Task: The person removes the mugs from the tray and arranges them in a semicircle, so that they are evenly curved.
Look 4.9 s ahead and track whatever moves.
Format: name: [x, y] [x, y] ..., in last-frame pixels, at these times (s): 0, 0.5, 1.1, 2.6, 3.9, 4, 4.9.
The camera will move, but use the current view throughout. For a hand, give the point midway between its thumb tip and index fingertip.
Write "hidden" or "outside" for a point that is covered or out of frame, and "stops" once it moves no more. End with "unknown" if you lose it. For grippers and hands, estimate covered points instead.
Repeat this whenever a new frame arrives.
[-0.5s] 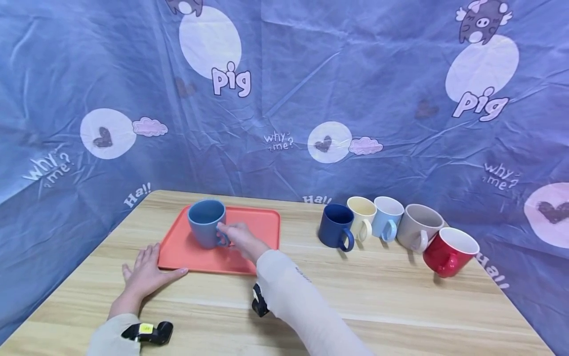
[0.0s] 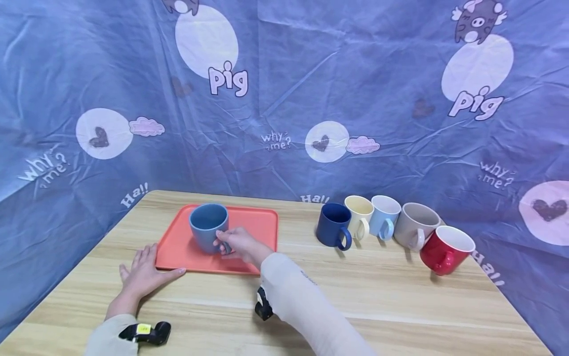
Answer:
steel blue mug: [210, 227] [213, 233] [232, 230] [311, 236] [317, 239] [318, 239] [323, 243]
right hand: [218, 241] [221, 247] [240, 244] [321, 251] [328, 255] [329, 256] [337, 259]

